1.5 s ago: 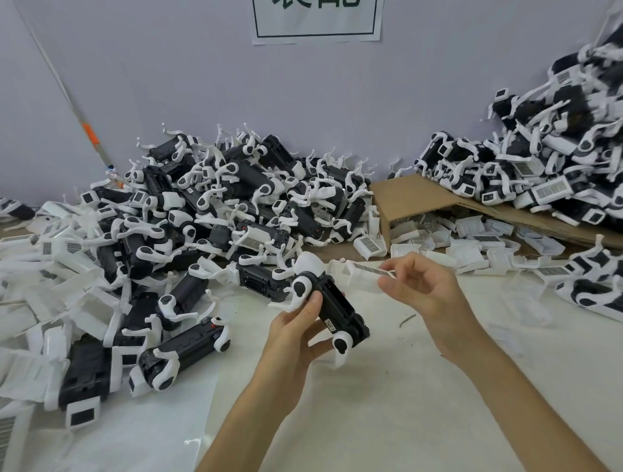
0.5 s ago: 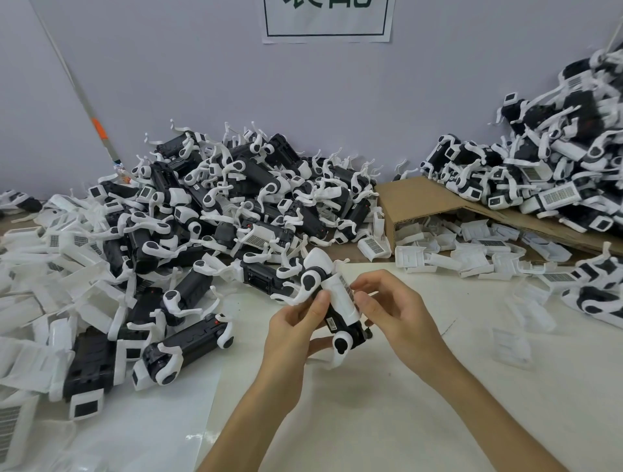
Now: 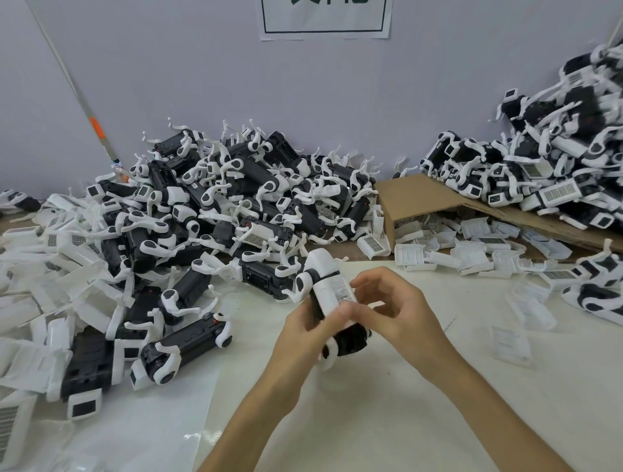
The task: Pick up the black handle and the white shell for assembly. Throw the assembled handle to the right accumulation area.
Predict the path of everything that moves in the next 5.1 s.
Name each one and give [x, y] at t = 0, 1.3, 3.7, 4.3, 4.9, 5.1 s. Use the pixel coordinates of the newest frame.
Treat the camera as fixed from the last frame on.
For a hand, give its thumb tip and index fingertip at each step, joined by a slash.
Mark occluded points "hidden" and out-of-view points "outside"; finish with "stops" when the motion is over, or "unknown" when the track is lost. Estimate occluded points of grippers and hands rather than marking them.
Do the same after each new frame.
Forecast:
white shell with grille: [336, 294] [333, 317] hidden hidden hidden hidden
left hand: [351, 303]/[351, 290] [351, 318]/[342, 305] unknown
right hand: [337, 310]/[349, 289] [360, 319]/[351, 272] unknown

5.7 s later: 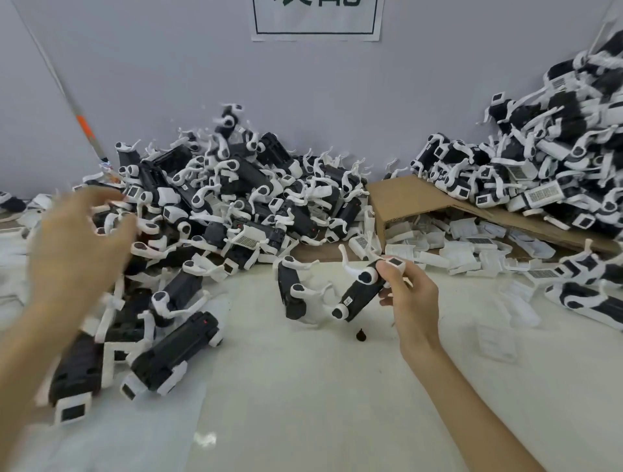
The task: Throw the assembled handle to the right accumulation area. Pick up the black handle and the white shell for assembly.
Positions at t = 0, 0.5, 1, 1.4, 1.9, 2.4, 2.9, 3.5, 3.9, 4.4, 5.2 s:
black handle with white legs: hidden hidden hidden [379, 288] [311, 268] [299, 270] [316, 275] [319, 279] [318, 280] [320, 281] [342, 291]
white shell with grille: hidden hidden hidden [387, 331] [345, 293] [367, 278] [356, 267] [344, 277] [323, 275] [323, 281] [345, 296]

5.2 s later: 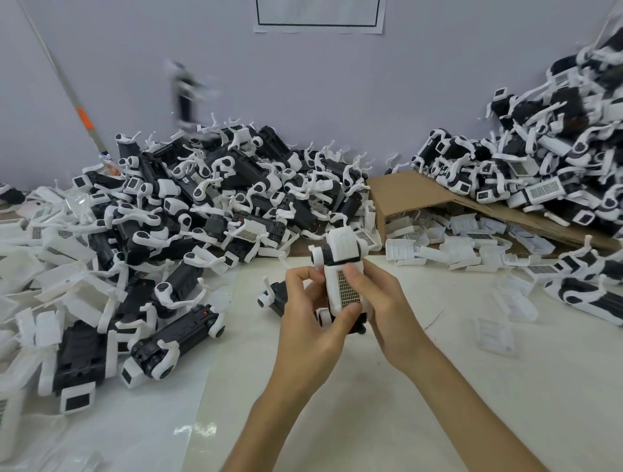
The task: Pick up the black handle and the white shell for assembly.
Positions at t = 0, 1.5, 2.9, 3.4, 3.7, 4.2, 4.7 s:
black handle with white legs: [344, 282] [313, 263] [341, 286] [343, 294] [329, 290] [341, 292] [334, 288]
white shell with grille: [346, 287] [313, 269] [354, 281] [356, 287] [360, 281] [356, 275] [348, 273]
left hand: [357, 303]/[326, 283] [314, 283]/[330, 259] [343, 286]/[350, 290] [342, 301]/[349, 290] [327, 298]/[333, 286] [334, 287]/[344, 290] [328, 283]/[337, 285]
right hand: [342, 264]/[324, 266] [318, 285]/[330, 258] [335, 283]/[334, 263] [337, 297]/[333, 270] [344, 277]/[346, 254] [348, 264]/[359, 272] [343, 273]/[352, 268]

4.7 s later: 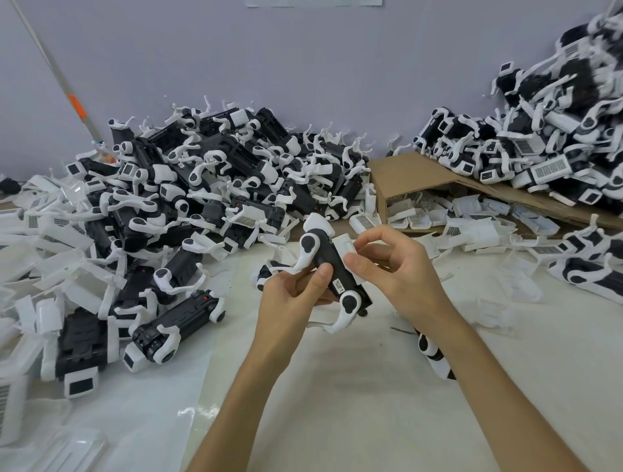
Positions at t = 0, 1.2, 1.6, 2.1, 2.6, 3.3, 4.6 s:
black handle with white legs: [334, 271] [317, 261] [315, 259] [321, 256] [318, 246] [315, 245] [331, 264]
white shell with grille: [349, 255] [320, 248] [320, 249] [324, 246] [321, 243] [317, 246] [332, 273]
left hand: [328, 265]/[337, 267] [309, 255]/[326, 255] [309, 257]/[325, 256] [308, 255]/[330, 253] [319, 247]/[337, 245] [313, 258]/[332, 251] [350, 288]/[343, 259]
right hand: [344, 255]/[353, 250] [342, 248]/[325, 237] [341, 249]/[325, 235] [345, 246]/[331, 230] [328, 255]/[330, 239] [326, 257]/[316, 250] [334, 248]/[320, 266]

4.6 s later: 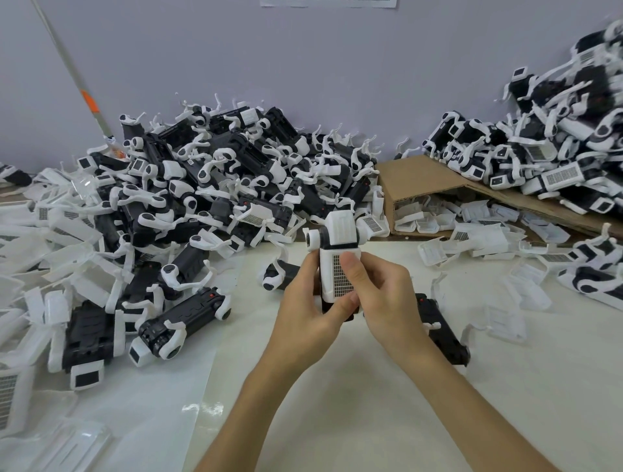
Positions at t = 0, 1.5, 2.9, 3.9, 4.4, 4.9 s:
black handle with white legs: [340, 265] [344, 264] [346, 267] [338, 290] [441, 234] hidden
white shell with grille: [341, 274] [347, 270] [353, 270] [342, 286] [451, 227] hidden
left hand: [359, 290]/[352, 261] [359, 288]/[351, 257] [355, 291]/[342, 258] [305, 253]/[329, 296] unknown
right hand: [344, 249]/[329, 267] [338, 257]/[322, 262] [335, 263]/[327, 260] [369, 263]/[350, 239] [480, 225]/[457, 226] [513, 108]/[499, 89]

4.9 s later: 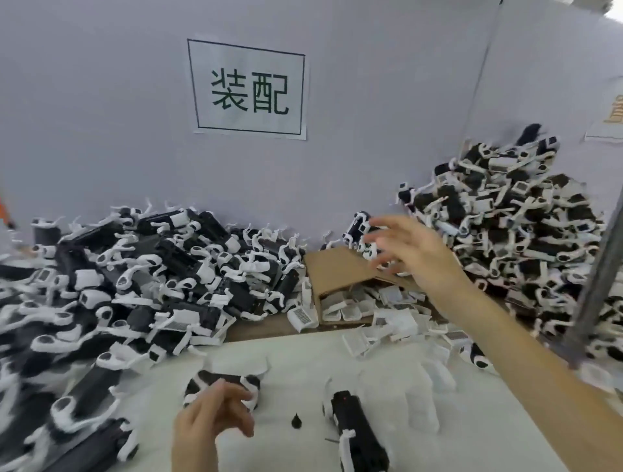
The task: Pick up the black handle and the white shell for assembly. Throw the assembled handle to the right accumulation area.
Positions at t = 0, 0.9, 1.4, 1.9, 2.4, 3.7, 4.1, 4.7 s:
black handle with white legs: [88, 450] [88, 450] [88, 450] [213, 398] hidden hidden hidden hidden
left hand: [225, 378]/[250, 394] outside outside outside outside/[192, 448] outside outside/[49, 454] outside
right hand: [377, 238]/[367, 224] outside outside outside outside outside outside/[91, 459] outside

